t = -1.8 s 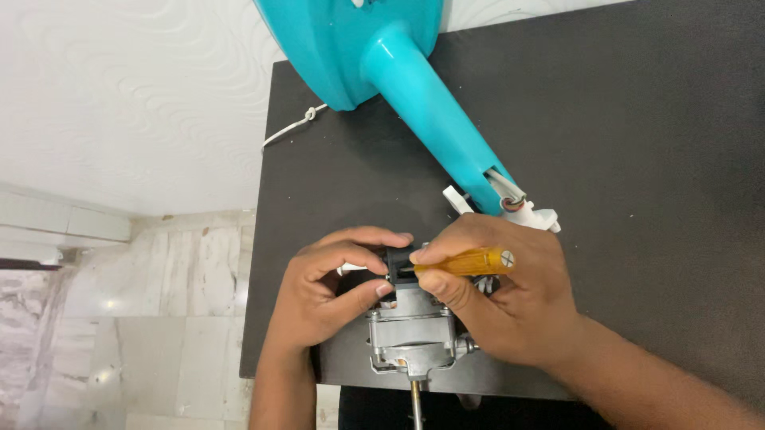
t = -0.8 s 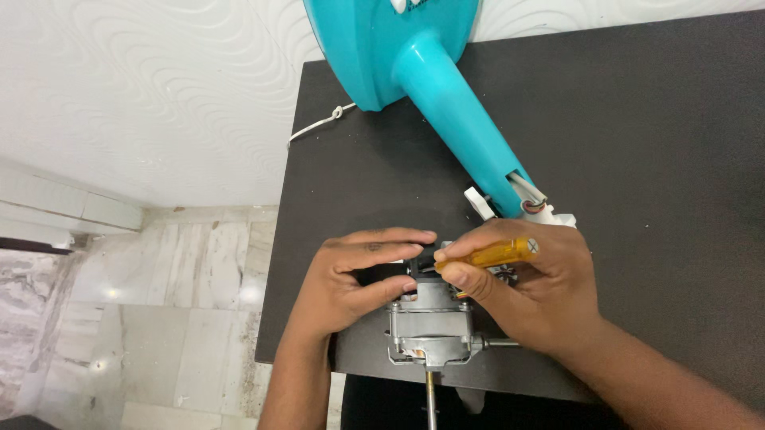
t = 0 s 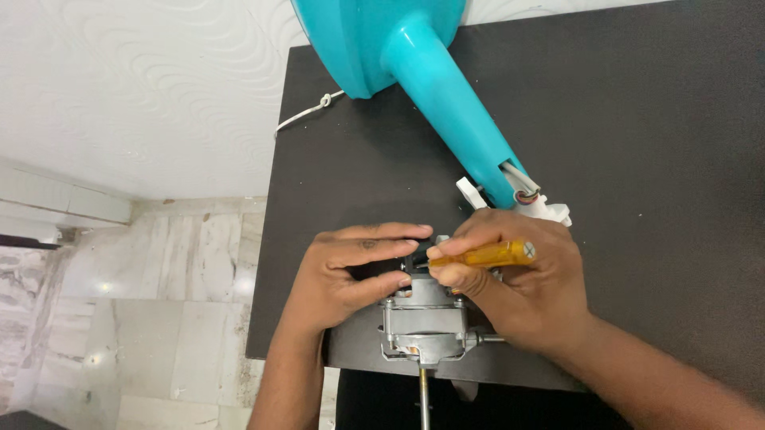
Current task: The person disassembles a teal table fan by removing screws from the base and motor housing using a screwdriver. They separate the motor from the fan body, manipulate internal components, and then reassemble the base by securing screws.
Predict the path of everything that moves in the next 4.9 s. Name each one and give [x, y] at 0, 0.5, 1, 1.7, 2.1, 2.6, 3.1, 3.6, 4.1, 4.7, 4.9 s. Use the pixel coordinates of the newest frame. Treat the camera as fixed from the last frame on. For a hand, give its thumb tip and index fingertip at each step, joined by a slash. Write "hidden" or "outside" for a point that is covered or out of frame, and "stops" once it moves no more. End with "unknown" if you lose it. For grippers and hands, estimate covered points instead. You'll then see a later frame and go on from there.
yellow-handled screwdriver: [478, 257] [481, 220] [449, 229] [448, 213] [449, 207] [450, 207] [455, 205] [452, 215] [705, 271] [510, 377] [507, 375]
silver fan motor: [424, 317] [431, 313] [433, 300] [436, 278] [436, 286] [433, 287] [431, 287] [426, 291] [423, 293] [416, 311] [417, 304]
white oscillation knob shaft with black cover: [400, 264] [390, 255] [385, 246] [385, 239] [383, 244] [385, 242] [398, 247] [382, 248] [375, 262] [371, 268] [370, 271]
left hand: [406, 283]/[416, 245] [410, 283]/[395, 253] [407, 270]/[403, 257] [404, 255]/[398, 250] [400, 252]/[395, 246] [400, 251]/[395, 236] [400, 258]/[398, 243] [400, 264]/[396, 256] [393, 273]/[390, 265] [401, 271]/[399, 255] [396, 268]/[398, 251]
right hand: [445, 273]/[446, 252] [457, 238]/[449, 221] [440, 248]/[427, 230] [431, 235]/[414, 219] [428, 233]/[421, 218] [432, 231]/[423, 219] [435, 230]/[428, 222] [433, 224]/[439, 224] [660, 213]/[645, 215] [461, 374]/[483, 347] [459, 373]/[486, 350]

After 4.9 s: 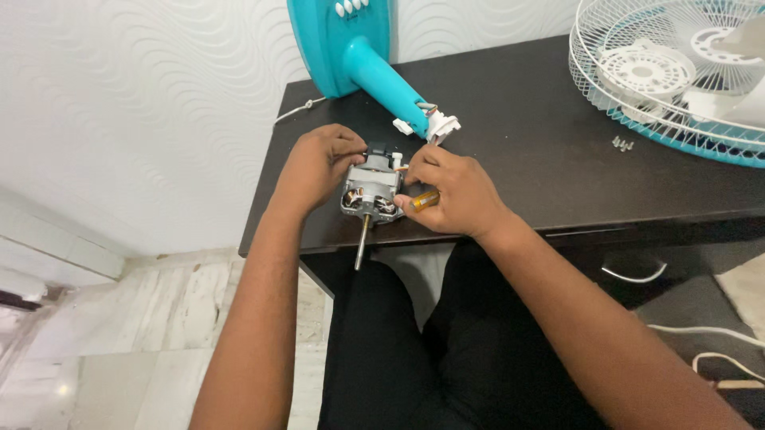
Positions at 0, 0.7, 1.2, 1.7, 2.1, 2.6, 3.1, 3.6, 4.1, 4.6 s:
yellow-handled screwdriver: [426, 201] [433, 173] [441, 169] [437, 162] [458, 159] [473, 168] stops
silver fan motor: [373, 185] [379, 180] [381, 182] [396, 184] stops
white oscillation knob shaft with black cover: [343, 160] [340, 164] [342, 159] [346, 168] [362, 154] stops
small silver screw: hidden hidden hidden hidden [303, 187] [542, 280] [560, 257] [589, 235] [620, 212] [653, 187]
left hand: [359, 159]/[361, 148] [343, 164]/[341, 152] [334, 162]/[334, 159] [318, 168]/[320, 166] [306, 192]/[306, 191] [555, 292]/[554, 279] [568, 269]/[569, 254] [583, 277]/[593, 264] outside [295, 232]/[287, 204]
right hand: [396, 200]/[411, 183] [409, 165]/[416, 160] [417, 166]/[421, 160] [438, 171]/[442, 137] [469, 165]/[484, 142] [551, 280]/[551, 260] [587, 263]/[581, 250] [654, 184]/[660, 183] [650, 187]/[674, 178] [598, 230]/[624, 206]

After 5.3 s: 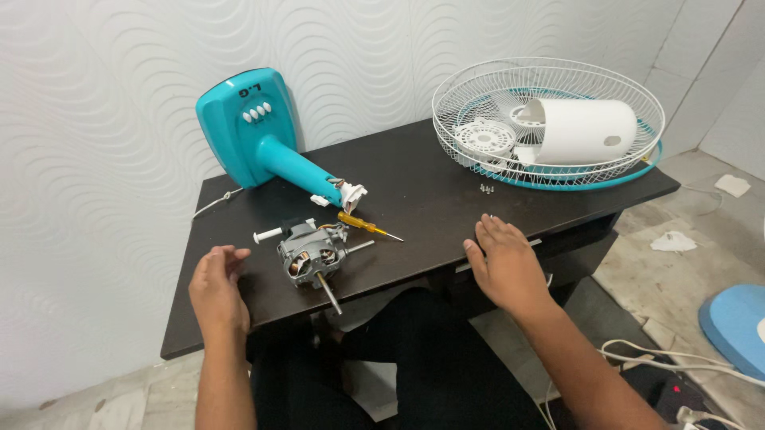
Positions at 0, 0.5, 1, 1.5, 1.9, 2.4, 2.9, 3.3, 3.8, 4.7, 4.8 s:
white oscillation knob shaft with black cover: [275, 233] [275, 233] [275, 233] [275, 233] [269, 228] [293, 216] [291, 209] [287, 212] [284, 215] [278, 218] [278, 220]
left hand: [213, 250]/[230, 250] [240, 254]/[249, 254] [261, 253]/[243, 234] [262, 242]/[252, 230] [279, 236]/[277, 227] [300, 227]/[314, 217] [299, 226]/[314, 208] [295, 226]/[304, 209] [290, 227]/[294, 216] [268, 228]/[260, 233] [266, 232]/[258, 236]
right hand: [469, 242]/[480, 224] [473, 214]/[480, 202] [466, 224]/[472, 204] [335, 225]/[330, 216] [287, 203]/[286, 204] [298, 196]/[310, 206] [309, 191]/[294, 178] [311, 187]/[297, 181] [320, 194]/[302, 188] [321, 206]/[304, 200] [324, 210]/[312, 204]

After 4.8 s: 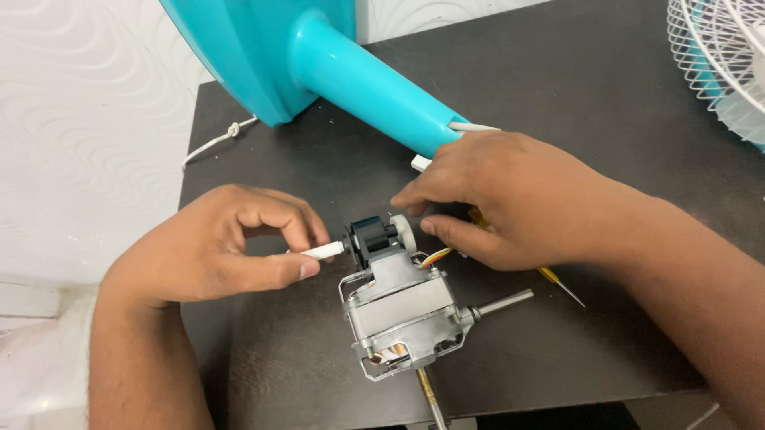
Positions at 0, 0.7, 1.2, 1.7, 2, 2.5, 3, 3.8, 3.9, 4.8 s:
silver fan motor: [400, 311] [378, 298] [383, 298] [375, 305] [366, 300] [371, 288] [373, 289] [387, 295] stops
white oscillation knob shaft with black cover: [335, 248] [345, 220] [341, 223] [336, 225] [330, 223] [328, 215] [331, 217] [308, 187] [314, 176] [309, 153]
small cream plastic gear: hidden hidden hidden hidden hidden hidden hidden [345, 179] [350, 167] [492, 103]
left hand: [311, 275]/[295, 274] [321, 224]/[328, 210] [327, 230]/[342, 204] [349, 247]/[362, 209] [343, 243]/[364, 208] [330, 232]/[337, 211] [324, 227]/[337, 209] [291, 194]/[301, 192] [302, 192]/[311, 187] [289, 167]/[294, 164]
right hand: [433, 230]/[405, 208] [430, 230]/[402, 209] [412, 249]/[384, 200] [408, 249]/[389, 192] [451, 226]/[384, 177] [423, 217]/[390, 194] [414, 230]/[385, 200] [437, 202]/[406, 179] [427, 190]/[403, 166] [471, 126]/[508, 84]

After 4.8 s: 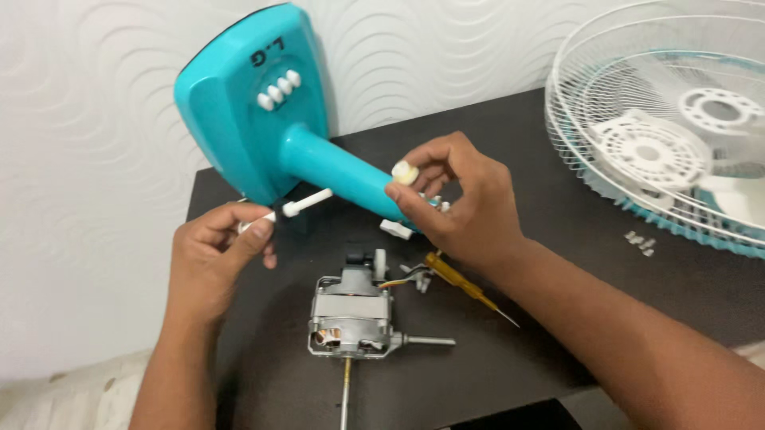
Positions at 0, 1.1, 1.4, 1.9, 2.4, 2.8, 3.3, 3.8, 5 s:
yellow-handled screwdriver: [469, 287] [469, 287] [469, 287] [469, 287] [469, 287] [469, 287] [469, 287] [469, 287] [459, 301]
white oscillation knob shaft with black cover: [285, 211] [278, 204] [278, 206] [257, 199] [446, 281] [561, 194] stops
small cream plastic gear: [405, 173] [574, 239] [582, 206] [593, 194] [583, 195] stops
left hand: [268, 224]/[271, 221] [266, 214]/[264, 213] [266, 215]/[261, 213] [251, 207]/[242, 210] [439, 300]/[423, 290] [560, 207]/[546, 216] [597, 235]/[555, 171] [387, 285]/[341, 244] [213, 294]/[226, 300]
right hand: [392, 188]/[412, 162] [536, 295]/[545, 254] [532, 258]/[557, 215] [534, 244]/[570, 206] [537, 253]/[553, 281] [555, 307]/[580, 333] [577, 361]/[597, 359] [533, 379]/[558, 363] [474, 315]/[483, 297]

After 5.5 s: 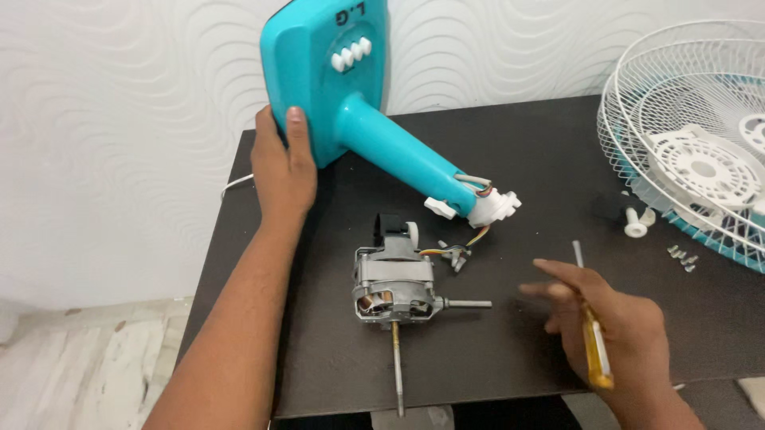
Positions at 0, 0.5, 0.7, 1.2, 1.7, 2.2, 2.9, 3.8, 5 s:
yellow-handled screwdriver: [592, 328] [530, 376] [461, 377] [466, 263] [473, 157] [488, 152] [454, 142] [456, 172] [521, 138]
silver fan motor: [394, 277] [394, 277] [394, 277] [423, 222] [426, 152] [425, 153] [452, 134] [452, 134] hidden
teal fan base with neck: [355, 121] [375, 158] [373, 153] [363, 142] [358, 116] [353, 115] [374, 123] [368, 136] [388, 153]
left hand: [286, 110]/[286, 113] [251, 100]/[296, 149] [262, 99]/[301, 133] [293, 113]/[324, 113] [308, 127]/[307, 144] [316, 148]/[307, 156] [362, 183]/[336, 191] [289, 137]/[254, 130] [286, 132]/[303, 152]
right hand: [555, 288]/[545, 269] [459, 380]/[489, 305] [393, 389]/[440, 307] [428, 274]/[472, 189] [461, 167]/[447, 105] [457, 159]/[477, 103] [423, 149]/[427, 98] [400, 177]/[416, 155] [477, 119]/[462, 134]

